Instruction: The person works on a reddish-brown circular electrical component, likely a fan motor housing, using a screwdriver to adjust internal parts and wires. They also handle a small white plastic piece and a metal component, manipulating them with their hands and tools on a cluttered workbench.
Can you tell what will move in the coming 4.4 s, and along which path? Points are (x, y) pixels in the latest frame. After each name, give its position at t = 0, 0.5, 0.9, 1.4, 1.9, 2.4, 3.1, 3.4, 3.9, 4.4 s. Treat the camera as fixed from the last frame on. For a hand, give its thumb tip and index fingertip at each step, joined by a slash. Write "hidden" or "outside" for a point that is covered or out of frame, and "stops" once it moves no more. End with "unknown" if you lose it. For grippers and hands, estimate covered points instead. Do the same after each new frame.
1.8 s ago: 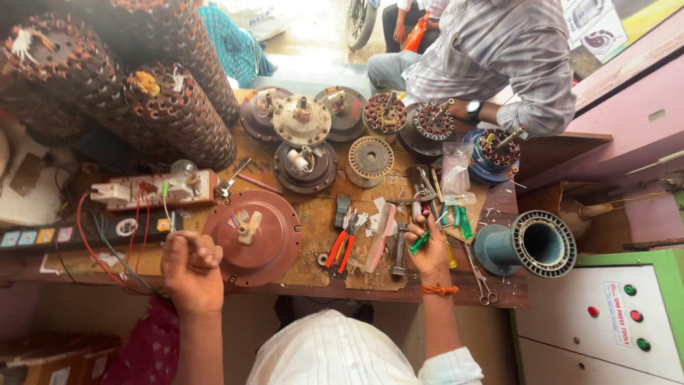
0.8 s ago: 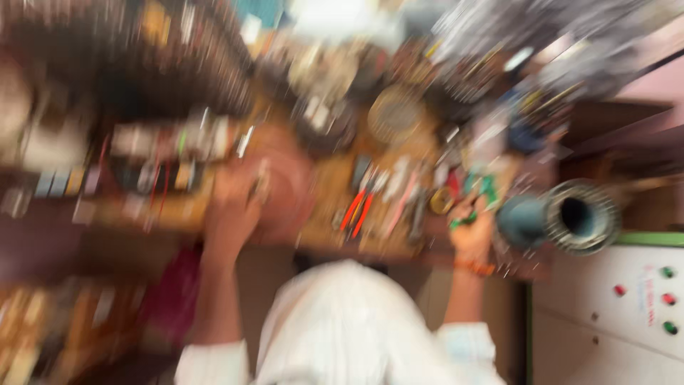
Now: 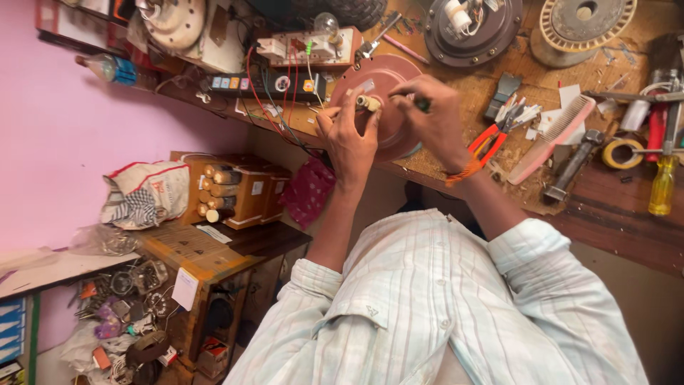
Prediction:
green-handled screwdriver: (421, 103) (406, 95) (405, 97) (405, 90) (479, 110) (530, 101) (429, 89) (430, 94) stops
left hand: (379, 116)/(359, 90) (369, 116)/(356, 98) (369, 117)/(356, 98) (380, 119)/(355, 99) (378, 109)/(359, 99) (380, 102)/(360, 99) (382, 100)/(361, 102) stops
right hand: (397, 102)/(396, 92) (383, 99)/(385, 90) (379, 101)/(383, 94) (380, 102)/(382, 96) (484, 68)/(481, 67) (506, 109)/(515, 83) (424, 85)/(454, 62) (426, 87)/(449, 83) (419, 94)/(447, 91) (409, 94)/(442, 68)

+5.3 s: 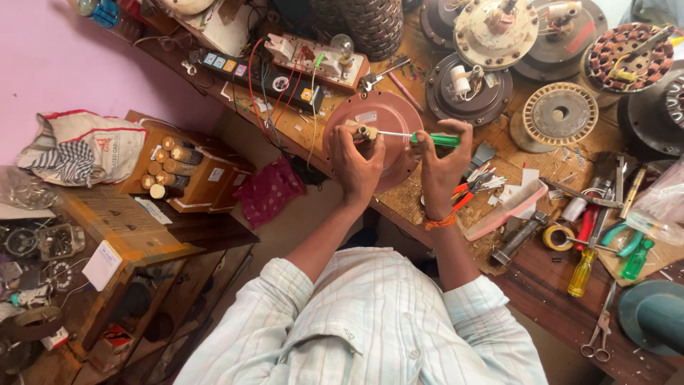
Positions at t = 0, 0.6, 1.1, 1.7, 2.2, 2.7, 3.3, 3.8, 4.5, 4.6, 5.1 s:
green-handled screwdriver: (425, 138) (424, 139) (425, 138) (422, 141) (408, 145) (595, 307) (560, 290) (546, 260) (510, 244) (509, 245) (496, 241)
small white plastic terminal connector: hidden hidden hidden hidden hidden hidden (460, 225) (466, 209) (470, 215) stops
left hand: (380, 135)/(361, 133) (380, 136)/(360, 133) (383, 135)/(361, 130) (379, 136)/(357, 132) (365, 137)/(339, 128) (405, 223)/(408, 219) (458, 235)/(468, 224) (465, 221)/(475, 208) (469, 224)/(478, 213) stops
right hand: (415, 134)/(443, 117) (416, 137)/(445, 111) (414, 137)/(442, 116) (410, 138)/(463, 104) (412, 153)/(432, 130) (611, 319)/(620, 309) (560, 286)/(605, 290) (531, 251)/(588, 251) (498, 244)/(538, 239) (497, 245)/(535, 241) (481, 244)/(499, 232)

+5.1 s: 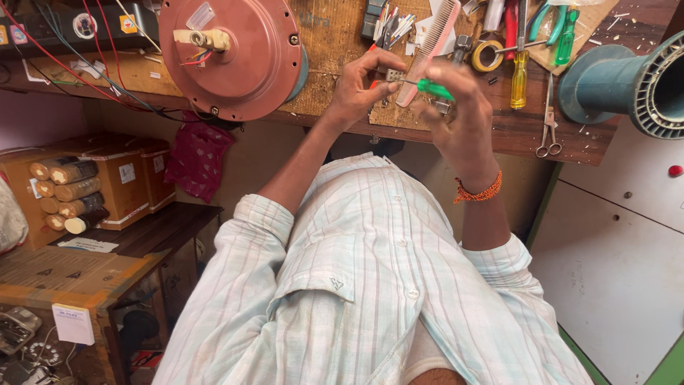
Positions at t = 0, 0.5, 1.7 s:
green-handled screwdriver: (431, 88) (420, 85) (486, 67)
right hand: (417, 100)/(430, 74) (411, 85)/(417, 63) (521, 60)/(508, 46)

